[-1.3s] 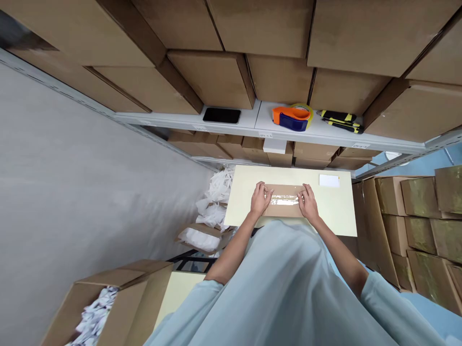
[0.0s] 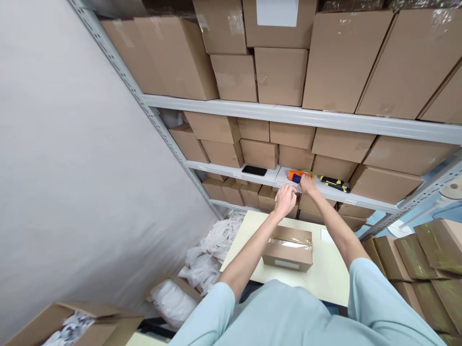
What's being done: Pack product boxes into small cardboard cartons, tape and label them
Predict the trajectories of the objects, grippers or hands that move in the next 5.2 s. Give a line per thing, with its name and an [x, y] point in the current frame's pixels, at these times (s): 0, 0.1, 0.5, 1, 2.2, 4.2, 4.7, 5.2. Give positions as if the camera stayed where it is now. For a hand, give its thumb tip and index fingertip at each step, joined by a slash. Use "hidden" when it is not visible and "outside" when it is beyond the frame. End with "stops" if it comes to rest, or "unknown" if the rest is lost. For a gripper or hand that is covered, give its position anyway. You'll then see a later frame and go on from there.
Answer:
orange and blue tape dispenser: [300, 177] [301, 178] [295, 192] [293, 228] [302, 253] [332, 241] [341, 249] [334, 252]
left hand: [291, 194]/[296, 194] [292, 198]/[297, 197] [287, 218]/[288, 215] [286, 241]/[286, 239] [271, 228]/[269, 231] [273, 239]/[271, 239] unknown
right hand: [300, 183]/[302, 177] [301, 184]/[302, 178] [294, 200]/[297, 194] [287, 233]/[282, 233] [300, 257]/[304, 261] [325, 232]/[341, 238] [338, 255]/[347, 257] [326, 256]/[328, 257]

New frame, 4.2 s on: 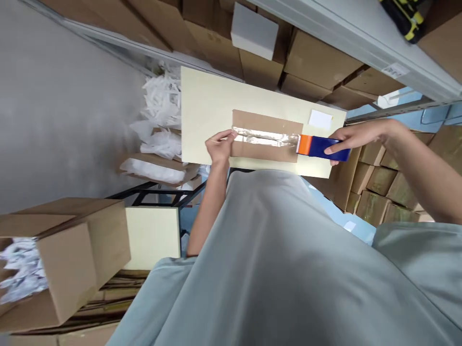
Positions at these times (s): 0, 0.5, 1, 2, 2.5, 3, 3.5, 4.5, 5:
small brown cardboard carton: [266, 137] [266, 137] [266, 137] [266, 137] [239, 136] [239, 136] [242, 104] [234, 125] [234, 125]
orange and blue tape dispenser: [323, 147] [326, 149] [314, 146] outside outside outside outside outside [285, 89]
right hand: [320, 140]/[338, 148] [322, 159]/[329, 158] [305, 152]/[307, 152] outside [255, 140]/[278, 133] [270, 135]/[276, 137] [271, 137]/[276, 138] outside [280, 114]/[276, 98]

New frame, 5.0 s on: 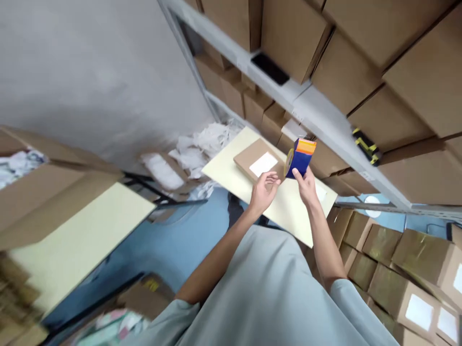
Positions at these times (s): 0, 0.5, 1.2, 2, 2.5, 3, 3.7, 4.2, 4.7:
small brown cardboard carton: [261, 163] [261, 163] [261, 163] [261, 163] [261, 163] [265, 166] [273, 170] [272, 170] [247, 162]
orange and blue tape dispenser: [300, 159] [281, 199] [281, 209] [293, 212] [293, 202] [292, 206] [290, 216] [295, 180] [252, 190]
left hand: [278, 179]/[277, 176] [273, 212]/[272, 208] [272, 207]/[270, 207] [247, 202]/[246, 204] [258, 182]/[256, 184] unknown
right hand: [294, 166]/[294, 159] [277, 210]/[271, 207] [278, 226]/[280, 218] [288, 223]/[292, 219] [286, 210]/[290, 210] [284, 213]/[286, 212] [292, 218]/[288, 224] [298, 186]/[296, 186] [256, 196]/[253, 191]

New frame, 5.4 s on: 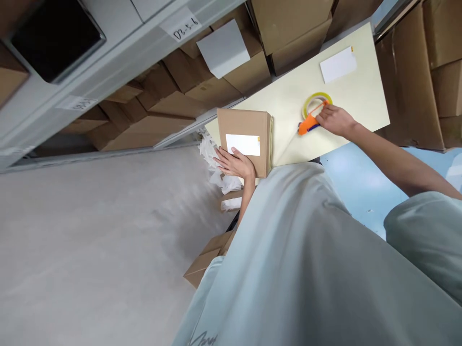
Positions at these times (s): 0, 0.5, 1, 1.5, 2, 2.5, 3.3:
small brown cardboard carton: [245, 142] [248, 143] [256, 140] [270, 138] [276, 143] [275, 145] [275, 148]
orange and blue tape dispenser: [314, 113] [288, 102] [305, 128] [302, 111] [309, 121] [311, 118] hidden
left hand: [233, 149]/[220, 148] [229, 112]/[209, 119] [259, 118]/[238, 109] [285, 124]/[269, 107] [295, 123]/[284, 113] [295, 120]/[284, 110] [304, 117]/[292, 104]
right hand: [319, 119]/[318, 123] [298, 106]/[296, 108] [318, 125]/[308, 128] [314, 111]/[307, 115] [320, 115]/[315, 123] [320, 121]/[316, 122] unknown

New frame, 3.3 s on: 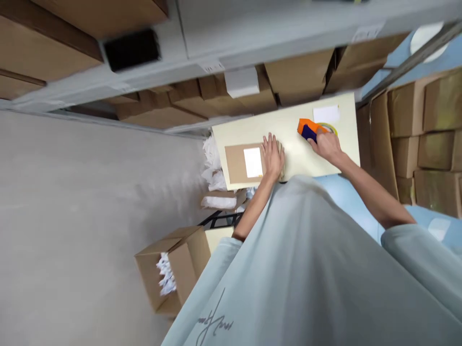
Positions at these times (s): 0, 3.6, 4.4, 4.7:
small brown cardboard carton: [253, 162] [272, 148] [272, 141] [272, 141]
left hand: [283, 146]/[279, 135] [248, 146]/[252, 151] [250, 149]/[250, 142] [318, 119]/[316, 113]

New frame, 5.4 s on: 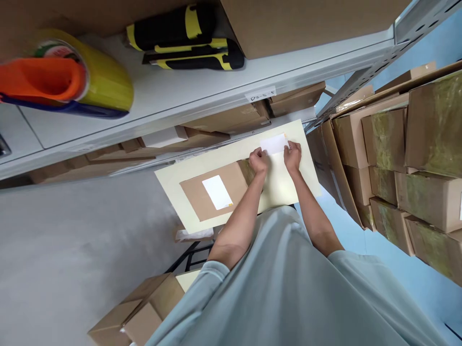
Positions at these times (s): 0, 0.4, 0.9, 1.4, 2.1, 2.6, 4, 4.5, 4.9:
white adhesive label: [274, 144] [274, 145] [273, 148] [295, 139] [299, 142] [305, 153] outside outside [23, 338]
left hand: [264, 151]/[263, 149] [260, 147]/[261, 148] [274, 150]/[277, 147] [285, 150]/[286, 140] [278, 149]/[284, 138] unknown
right hand: [287, 146]/[285, 142] [284, 147]/[286, 139] [276, 137]/[276, 142] [304, 126]/[303, 131] [314, 136]/[311, 140] [319, 149]/[313, 149] [79, 343]/[98, 295] [46, 340]/[90, 301] [54, 317]/[81, 305]

